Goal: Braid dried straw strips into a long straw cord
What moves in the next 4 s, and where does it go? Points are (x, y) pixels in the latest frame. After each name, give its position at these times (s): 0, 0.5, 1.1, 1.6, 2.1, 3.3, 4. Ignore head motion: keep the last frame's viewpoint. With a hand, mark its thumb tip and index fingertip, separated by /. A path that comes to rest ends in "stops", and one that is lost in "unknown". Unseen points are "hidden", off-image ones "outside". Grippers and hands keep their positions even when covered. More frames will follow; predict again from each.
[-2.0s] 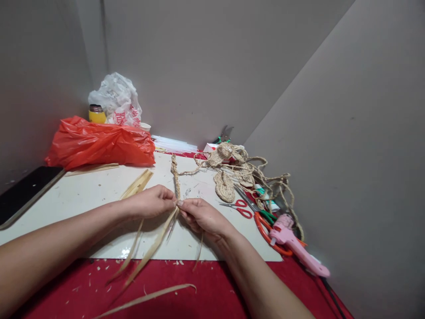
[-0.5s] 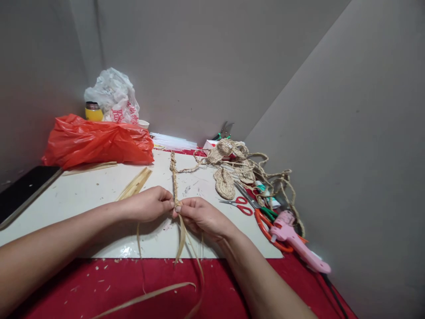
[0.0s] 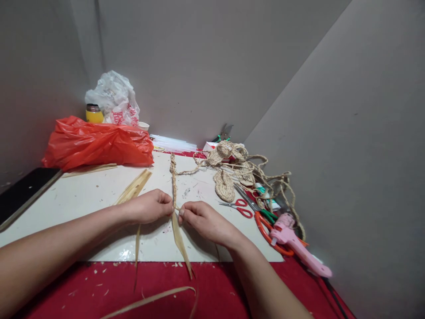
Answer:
left hand: (175, 211)/(170, 219) (175, 214)/(166, 217) (182, 211)/(173, 221) (167, 213)/(165, 220) (169, 253)/(175, 247) (175, 216)/(170, 224) (179, 219)/(170, 225)
right hand: (182, 214)/(183, 225) (168, 237)/(168, 251) (172, 204)/(175, 224) (172, 212)/(175, 224) (170, 214)/(180, 224) (183, 218)/(188, 229) (174, 226)/(186, 246)

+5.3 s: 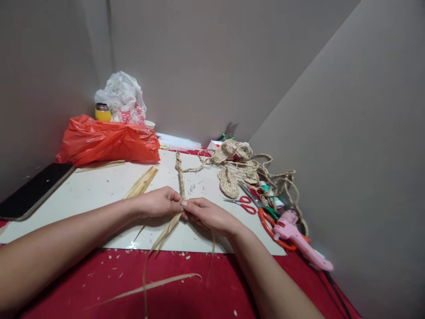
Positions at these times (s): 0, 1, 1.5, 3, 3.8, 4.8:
braided straw cord: (182, 186) (182, 186) (184, 184) (181, 170) (182, 173) (186, 179)
bunch of dried straw strips: (141, 183) (131, 199) (151, 202) (165, 221) (168, 224) (98, 160)
left hand: (189, 210)/(183, 218) (148, 176)/(144, 176) (170, 176)/(164, 175) (177, 189)/(173, 189) (179, 200)/(176, 189) (116, 128)/(106, 128)
right hand: (180, 202)/(187, 217) (183, 201)/(194, 213) (183, 198)/(187, 212) (180, 195)/(186, 209) (178, 198)/(184, 211) (182, 194)/(191, 205)

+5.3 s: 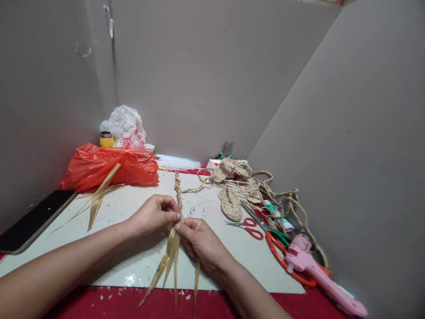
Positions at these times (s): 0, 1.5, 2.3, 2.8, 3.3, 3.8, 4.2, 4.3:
left hand: (183, 218)/(178, 218) (172, 235)/(170, 233) (177, 228)/(174, 231) (175, 231)/(171, 234) (170, 230)/(170, 237) (173, 230)/(175, 231) (176, 231)/(178, 229) (176, 233)/(178, 230)
right hand: (174, 223)/(183, 237) (178, 219)/(176, 237) (178, 221)/(188, 238) (175, 230)/(181, 244) (174, 231)/(173, 240) (175, 227)/(183, 239) stops

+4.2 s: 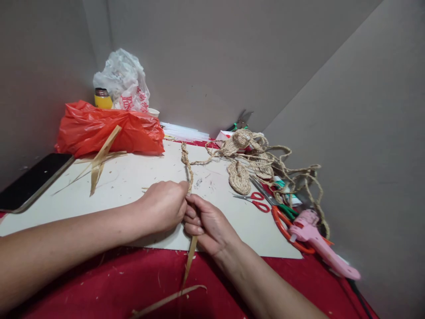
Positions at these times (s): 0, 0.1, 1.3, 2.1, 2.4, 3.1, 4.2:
braided straw cord: (189, 175) (189, 175) (186, 175) (185, 175) (186, 178) (187, 174) (181, 180)
left hand: (183, 200)/(184, 198) (184, 201)/(185, 199) (193, 202)/(181, 208) (190, 203)/(183, 211) (189, 206)/(179, 211) (194, 204)/(185, 208) (193, 258)/(184, 269)
right hand: (185, 196)/(191, 206) (185, 196)/(192, 206) (187, 205)/(188, 212) (195, 207)/(197, 219) (189, 220)/(192, 236) (188, 194)/(187, 214) (181, 203)/(184, 213)

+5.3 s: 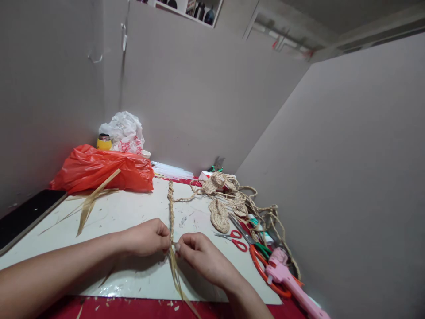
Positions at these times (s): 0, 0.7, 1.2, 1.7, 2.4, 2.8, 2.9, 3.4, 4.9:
braided straw cord: (171, 217) (174, 220) (173, 210) (180, 207) (168, 200) (176, 193) (180, 195) (189, 191) (148, 193)
left hand: (169, 247)/(167, 256) (177, 252)/(169, 258) (180, 240)/(181, 256) (177, 229)/(168, 244) (165, 213)/(161, 216) (169, 212)/(164, 219) (170, 216)/(166, 223) (174, 210)/(164, 219) (147, 182)/(147, 190)
right hand: (176, 247)/(180, 260) (168, 287)/(169, 310) (174, 228)/(176, 245) (176, 221)/(172, 230) (174, 180)/(178, 183) (186, 168)/(185, 172) (190, 168)/(191, 171) (219, 161)/(222, 161) (152, 188)/(156, 186)

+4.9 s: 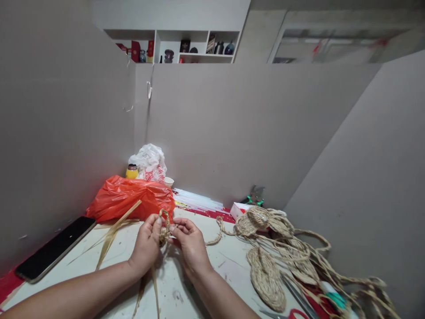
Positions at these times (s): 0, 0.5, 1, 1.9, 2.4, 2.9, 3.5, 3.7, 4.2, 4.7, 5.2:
braided straw cord: (165, 230) (164, 229) (163, 237) (171, 236) (197, 215) (214, 229) (185, 232) (190, 225) (205, 224) (196, 218) (193, 216)
left hand: (164, 218)/(164, 226) (162, 217)/(161, 224) (164, 220)/(163, 229) (168, 216)/(164, 225) (159, 215)/(157, 221) (178, 237)/(174, 249) (182, 237)/(182, 246) (192, 229)/(191, 238) (206, 232)/(207, 238) (194, 224)/(194, 216) (189, 223)/(191, 219)
right hand: (170, 225)/(175, 222) (175, 222)/(175, 220) (164, 240)/(164, 245) (185, 232)/(190, 238) (251, 195)/(257, 204) (312, 191)/(318, 194) (195, 232)/(194, 235) (195, 222)/(194, 223) (207, 222)/(210, 224) (202, 217)/(204, 222) (201, 216)/(199, 217)

